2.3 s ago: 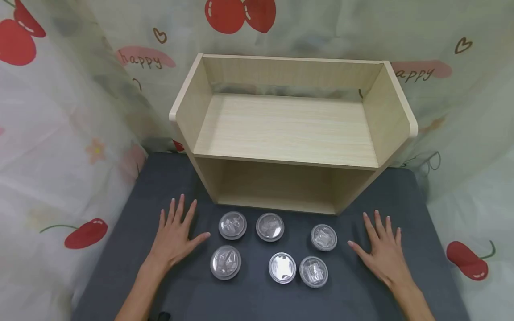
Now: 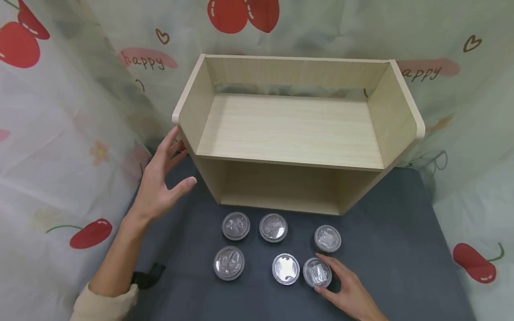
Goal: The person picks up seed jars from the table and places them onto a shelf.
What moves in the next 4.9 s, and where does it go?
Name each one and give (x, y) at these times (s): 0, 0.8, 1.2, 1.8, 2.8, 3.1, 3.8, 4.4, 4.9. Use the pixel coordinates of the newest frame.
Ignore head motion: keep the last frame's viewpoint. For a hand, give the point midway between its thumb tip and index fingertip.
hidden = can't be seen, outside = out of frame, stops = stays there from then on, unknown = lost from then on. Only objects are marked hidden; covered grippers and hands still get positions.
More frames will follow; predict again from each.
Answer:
clear seed jar with red label: (316, 273) (319, 269) (318, 260) (304, 233) (285, 196) (278, 184) (268, 152) (246, 125) (240, 115)
left hand: (190, 154) (187, 133) (184, 125) (186, 107) (188, 99) stops
right hand: (313, 266) (314, 264) (312, 255) (300, 229) (282, 194) (275, 181) (265, 149) (245, 122) (239, 110)

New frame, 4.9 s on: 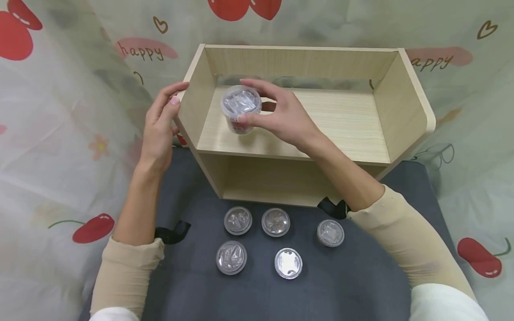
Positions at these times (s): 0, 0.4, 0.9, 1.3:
clear seed jar with red label: (241, 108) (233, 107) (229, 109) (227, 112)
right hand: (241, 103) (235, 102) (232, 104) (230, 106)

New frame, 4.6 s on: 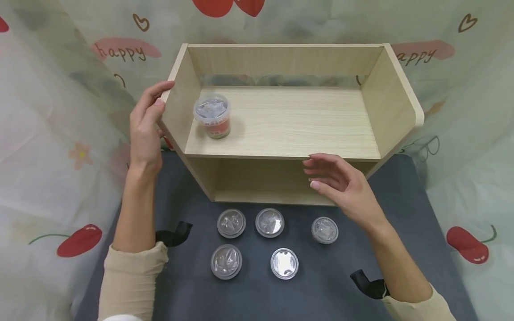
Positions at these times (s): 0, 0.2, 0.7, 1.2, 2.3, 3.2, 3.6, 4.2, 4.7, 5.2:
clear seed jar with red label: (324, 230) (324, 230) (324, 230) (324, 230) (324, 230) (323, 230) (322, 229) (323, 229) (324, 222) (323, 217)
right hand: (309, 172) (313, 181) (318, 197) (323, 206) (328, 224) (321, 226) (320, 225) (321, 224) (321, 218) (320, 215)

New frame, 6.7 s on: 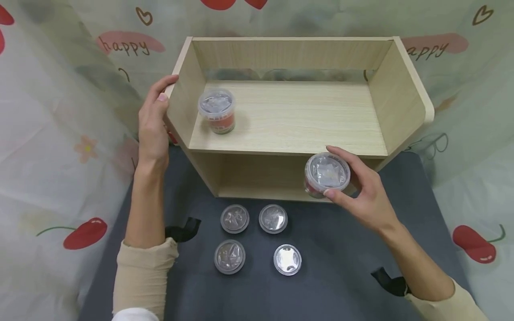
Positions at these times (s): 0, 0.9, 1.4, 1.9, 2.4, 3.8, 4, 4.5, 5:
clear seed jar with red label: (326, 175) (315, 141) (304, 123) (295, 112) (285, 109) (281, 107) stops
right hand: (324, 171) (313, 137) (301, 119) (292, 107) (282, 104) (290, 104) (295, 110) (307, 128) (314, 153)

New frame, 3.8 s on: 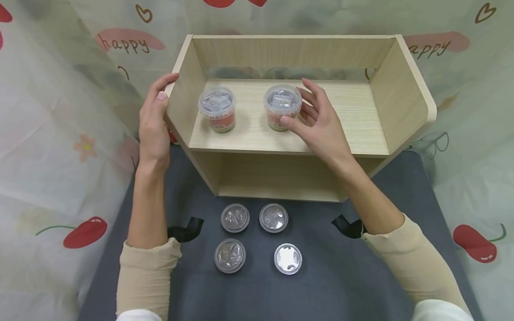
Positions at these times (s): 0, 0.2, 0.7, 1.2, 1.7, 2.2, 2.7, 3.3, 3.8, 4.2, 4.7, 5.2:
right hand: (291, 103) (296, 109) (309, 127) (316, 152) (317, 175) (311, 197) (302, 218) (295, 233) (291, 243) (287, 249) (285, 254) (284, 255)

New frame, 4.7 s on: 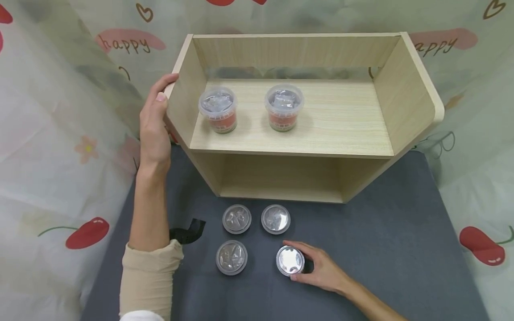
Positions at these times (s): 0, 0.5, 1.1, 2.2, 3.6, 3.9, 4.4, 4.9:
clear seed jar with red label: (290, 260) (289, 261) (296, 250) (312, 218) (343, 182) (352, 166) (359, 141) (358, 118)
right hand: (287, 256) (286, 256) (292, 247) (310, 213) (340, 177) (349, 163) (359, 140) (360, 116)

